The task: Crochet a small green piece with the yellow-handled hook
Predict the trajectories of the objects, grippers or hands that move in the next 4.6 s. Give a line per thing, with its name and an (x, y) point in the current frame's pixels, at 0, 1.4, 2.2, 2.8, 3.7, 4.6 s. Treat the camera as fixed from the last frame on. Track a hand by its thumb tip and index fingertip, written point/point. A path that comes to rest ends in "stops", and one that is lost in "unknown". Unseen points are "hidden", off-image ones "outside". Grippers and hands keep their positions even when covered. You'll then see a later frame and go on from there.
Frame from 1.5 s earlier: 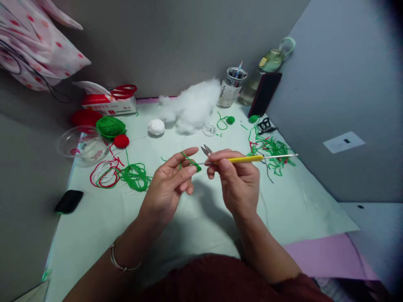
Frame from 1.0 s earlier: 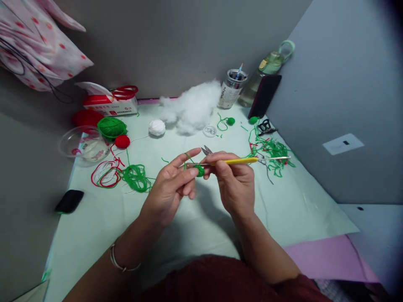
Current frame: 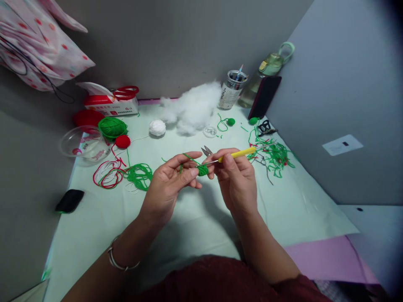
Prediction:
yellow-handled crochet hook: (241, 154) (248, 157) (241, 168) (240, 161) (214, 200) (241, 152)
loose green working yarn: (139, 176) (139, 176) (139, 176) (143, 177) (143, 177) (150, 178)
right hand: (224, 152)/(216, 158) (228, 157)/(216, 161) (214, 163)/(204, 163) (217, 160)/(208, 159) (201, 174)/(191, 170) (231, 150)/(220, 159)

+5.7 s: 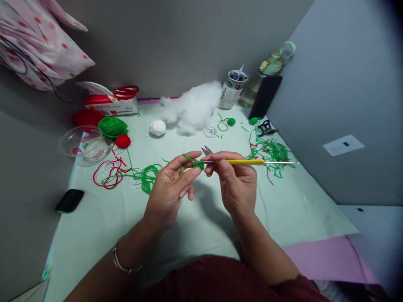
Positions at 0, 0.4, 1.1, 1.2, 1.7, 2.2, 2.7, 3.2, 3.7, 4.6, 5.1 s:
yellow-handled crochet hook: (244, 163) (244, 163) (245, 177) (254, 162) (239, 164) (248, 154) (254, 170) (248, 186) (244, 166) (249, 155) (247, 187)
left hand: (203, 167)/(201, 154) (203, 169)/(202, 158) (203, 167)/(204, 153) (203, 168)/(199, 148) (204, 169)/(200, 149) (205, 170)/(203, 153) (202, 170)/(200, 153) (204, 176)/(196, 153) (205, 172)/(203, 151) (204, 168)/(202, 152) (201, 171)/(193, 148)
right hand: (219, 160)/(212, 158) (218, 161)/(210, 158) (214, 168)/(206, 164) (226, 160)/(213, 161) (216, 162)/(209, 163) (230, 152)/(218, 160) (224, 167)/(212, 167) (211, 177)/(201, 175) (221, 163)/(210, 164) (229, 155)/(217, 161) (213, 179)/(204, 175)

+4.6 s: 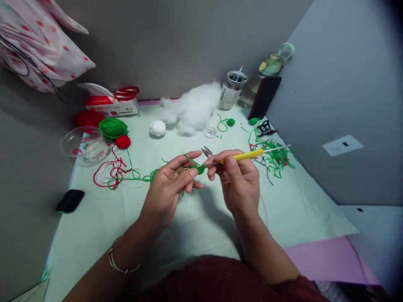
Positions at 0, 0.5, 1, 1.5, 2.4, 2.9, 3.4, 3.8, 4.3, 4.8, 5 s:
yellow-handled crochet hook: (247, 155) (245, 187) (243, 166) (246, 167) (247, 159) (219, 206) (221, 194) (239, 167) (248, 166) (249, 162) (237, 172)
loose green working yarn: (151, 177) (151, 175) (146, 180) (185, 196) (179, 195) (159, 177) (149, 180) (148, 180) (178, 196) (189, 201) (179, 200)
left hand: (202, 168)/(201, 153) (200, 171)/(192, 149) (203, 169)/(200, 150) (200, 166)/(199, 153) (200, 169)/(198, 155) (207, 172)/(202, 153) (204, 170)/(199, 151) (202, 167)/(202, 152) (200, 169)/(197, 151) stops
right hand: (227, 155)/(216, 161) (212, 179)/(202, 175) (219, 162)/(209, 161) (219, 164)/(210, 164) (223, 161)/(212, 164) (202, 177)/(194, 172) (202, 175)/(192, 171) (213, 163)/(205, 162) (221, 164)/(210, 163) (226, 161)/(213, 163) (208, 169)/(198, 166)

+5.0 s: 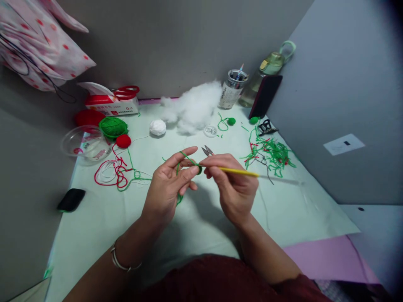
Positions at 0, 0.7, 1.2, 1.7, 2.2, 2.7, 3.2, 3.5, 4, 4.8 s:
yellow-handled crochet hook: (237, 171) (241, 159) (250, 163) (250, 162) (251, 161) (244, 153) (231, 193) (239, 168) (235, 166) (237, 160)
loose green working yarn: (179, 199) (183, 198) (180, 198) (191, 193) (186, 196) (180, 197) (192, 196) (183, 200) stops
left hand: (202, 168)/(197, 149) (205, 169)/(205, 155) (203, 171)/(200, 154) (202, 167)/(201, 149) (198, 163)/(198, 150) (200, 166)/(199, 150) stops
right hand: (208, 168)/(198, 165) (218, 158)/(209, 159) (223, 163)/(211, 163) (225, 159)/(212, 162) (223, 160)/(211, 161) (224, 154)/(213, 160) (208, 172)/(200, 170) (212, 165)/(202, 164) (214, 162)/(205, 161) (216, 159)/(207, 163)

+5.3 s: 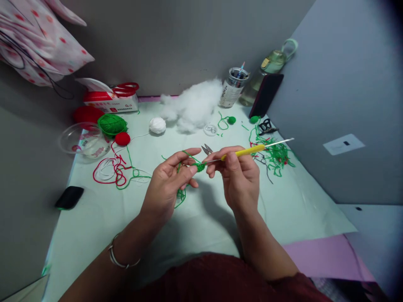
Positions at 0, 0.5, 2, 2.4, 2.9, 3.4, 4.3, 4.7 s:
yellow-handled crochet hook: (247, 151) (254, 160) (203, 203) (225, 169) (225, 168) (227, 162) (226, 155) (200, 208)
small green crochet piece: (200, 167) (197, 164) hidden (188, 175) (188, 175) (189, 175) (188, 175) (185, 174)
loose green working yarn: (181, 196) (185, 198) (177, 204) (174, 206) (174, 206) (173, 206) (172, 205) (136, 177)
left hand: (200, 165)/(200, 151) (198, 163)/(199, 148) (192, 180)/(182, 154) (192, 176)/(188, 155) (190, 172)/(186, 154) (190, 172)/(187, 152) (186, 174)/(186, 157) (190, 175)/(181, 155)
right hand: (228, 151)/(216, 158) (227, 158)/(214, 159) (189, 182)/(179, 177) (200, 168)/(190, 169) (202, 167)/(192, 169) (206, 163)/(197, 166) (212, 155)/(203, 162) (189, 183)/(175, 182)

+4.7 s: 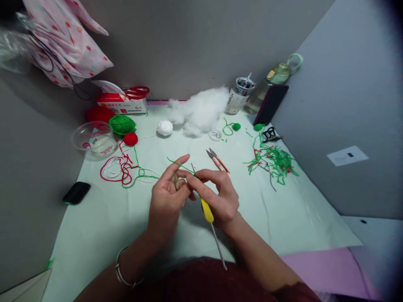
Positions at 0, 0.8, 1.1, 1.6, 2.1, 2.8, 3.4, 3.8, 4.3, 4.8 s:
yellow-handled crochet hook: (207, 209) (240, 171) (230, 171) (228, 175) (236, 164) (234, 163) (246, 176) (213, 205) (233, 165) (219, 202)
loose green working yarn: (146, 175) (186, 203) (179, 206) (179, 206) (177, 204) (178, 207) (188, 199) (189, 196) (179, 206) (178, 208)
right hand: (195, 184)/(184, 182) (213, 170)/(204, 169) (206, 170)/(197, 170) (203, 172)/(198, 172) (215, 166)/(205, 173) (218, 164)/(207, 173) (218, 172)/(205, 175) (195, 184)/(187, 177) (212, 165)/(203, 170) (196, 185)/(184, 182)

